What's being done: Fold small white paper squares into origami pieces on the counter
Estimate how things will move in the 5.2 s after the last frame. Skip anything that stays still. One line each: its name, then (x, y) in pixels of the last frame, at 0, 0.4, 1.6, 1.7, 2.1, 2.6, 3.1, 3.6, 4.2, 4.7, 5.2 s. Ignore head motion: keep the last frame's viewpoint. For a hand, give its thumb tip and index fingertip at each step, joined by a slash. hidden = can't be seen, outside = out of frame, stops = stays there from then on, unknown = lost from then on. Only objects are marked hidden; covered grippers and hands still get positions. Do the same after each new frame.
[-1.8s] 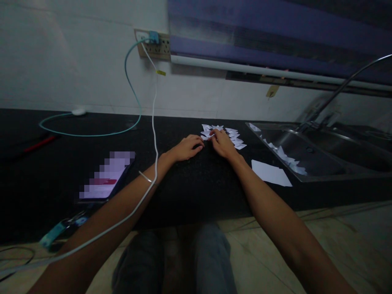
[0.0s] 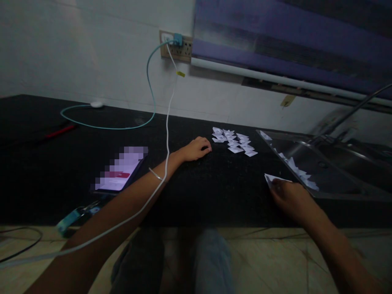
white paper square: (275, 180) (277, 185) (278, 188) (279, 189) (282, 188) (229, 151) (203, 146) (207, 140) (208, 147) (203, 140) (204, 140)
left hand: (211, 150)/(211, 153) (211, 149)/(211, 152) (211, 149)/(211, 151) (211, 150)/(211, 151) (211, 149)/(212, 151) (206, 131)/(212, 142) (202, 126)/(208, 142) (207, 131)/(208, 142) (212, 141)/(212, 149) (209, 140)/(209, 140) (210, 140)/(207, 149)
right hand: (272, 188)/(271, 192) (280, 191)/(281, 198) (279, 189)/(280, 194) (282, 192)/(286, 192) (289, 187)/(289, 187) (239, 146)/(237, 137) (206, 137)/(214, 126) (211, 139)/(212, 134) (209, 139)/(212, 131) (210, 136)/(210, 137) (208, 137)/(208, 139)

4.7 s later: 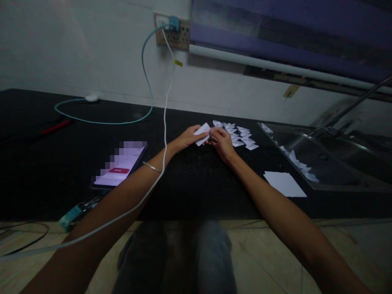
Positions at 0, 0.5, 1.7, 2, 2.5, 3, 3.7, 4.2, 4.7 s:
left hand: (209, 134)/(209, 134) (210, 134)/(207, 143) (209, 132)/(208, 137) (209, 132)/(208, 138) (207, 134)/(208, 134) (202, 133)/(199, 133) (205, 133)/(204, 130) (207, 134)/(206, 134) (206, 137)/(206, 135)
right hand: (210, 129)/(210, 131) (208, 131)/(208, 133) (207, 131)/(209, 138) (207, 131)/(209, 139) (206, 134)/(208, 139) (203, 137)/(205, 141) (204, 137)/(206, 139) (204, 139)/(205, 143) (208, 137)/(211, 141)

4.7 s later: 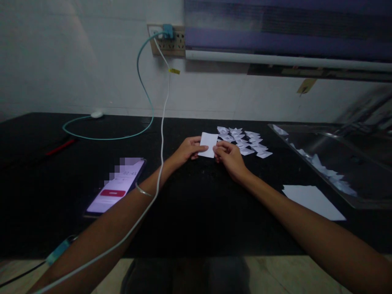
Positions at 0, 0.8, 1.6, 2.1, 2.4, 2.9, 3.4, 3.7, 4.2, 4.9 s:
white paper square: (208, 145) (209, 145) (211, 144) (208, 147) (207, 150) (208, 146) (209, 146) (209, 148) (210, 153) (207, 153)
left hand: (209, 149)/(210, 145) (208, 148)/(202, 153) (213, 151)/(203, 161) (210, 143)/(199, 162) (207, 139)/(199, 159) (206, 148)/(204, 149) (205, 148)/(203, 150) (205, 145)/(205, 148) (211, 150)/(210, 160) (212, 153)/(204, 159)
right hand: (212, 149)/(215, 152) (212, 146)/(215, 156) (215, 145)/(218, 153) (211, 147)/(216, 156) (210, 150)/(217, 158) (213, 147)/(218, 156) (212, 148)/(214, 150) (214, 147)/(213, 144) (213, 149)/(211, 145) (209, 148)/(211, 153)

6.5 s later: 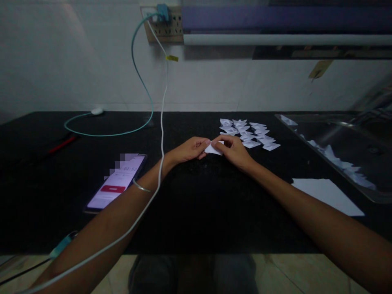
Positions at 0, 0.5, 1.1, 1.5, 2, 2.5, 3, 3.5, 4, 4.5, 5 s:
white paper square: (213, 149) (212, 149) (214, 141) (214, 142) (214, 141) (213, 143) (214, 143) (215, 145) (214, 147) (215, 147) (217, 141)
left hand: (216, 141)/(204, 154) (216, 141)/(207, 153) stops
right hand: (212, 141)/(213, 147) (209, 141)/(212, 148) (205, 150)/(206, 136) (211, 141)/(210, 137) (214, 137)/(215, 141) (214, 138)/(215, 142) (215, 137)/(216, 141) (215, 138)/(217, 142) (214, 139)/(215, 142) (214, 138)/(216, 137) (212, 138)/(218, 130)

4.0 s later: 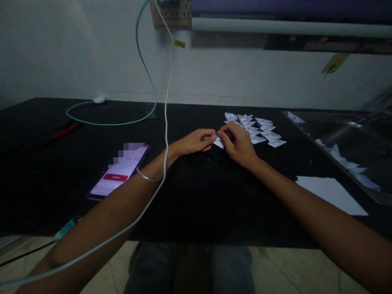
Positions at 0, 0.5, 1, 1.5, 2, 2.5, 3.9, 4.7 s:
white paper square: (219, 141) (219, 141) (222, 135) (222, 138) (221, 135) (221, 134) (218, 135) (219, 138)
left hand: (221, 138)/(214, 145) (222, 140)/(213, 146) (220, 137)/(212, 144) (222, 139)/(211, 145) (220, 136)/(210, 143) (218, 125)/(206, 145) (218, 133)/(210, 141) (218, 135)/(209, 143)
right hand: (219, 133)/(220, 136) (219, 132)/(222, 131) (217, 132)/(223, 124) (215, 136)/(224, 132) (216, 134)/(218, 138) (216, 133)/(221, 145) (219, 134)/(222, 133) (220, 133)/(221, 132)

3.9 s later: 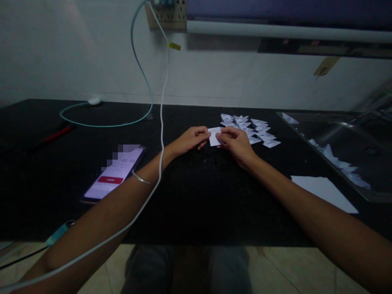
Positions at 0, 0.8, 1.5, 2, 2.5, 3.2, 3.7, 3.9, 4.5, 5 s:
white paper square: (214, 136) (215, 140) (210, 141) (210, 141) (209, 142) (212, 144) stops
right hand: (215, 135)/(218, 134) (216, 134)/(217, 133) (215, 143)/(207, 142) (214, 144)/(206, 143) (211, 144)/(206, 143) (209, 140)/(212, 147) (211, 138)/(217, 148) (210, 139)/(215, 148) (209, 143)/(214, 146) (209, 144)/(213, 147)

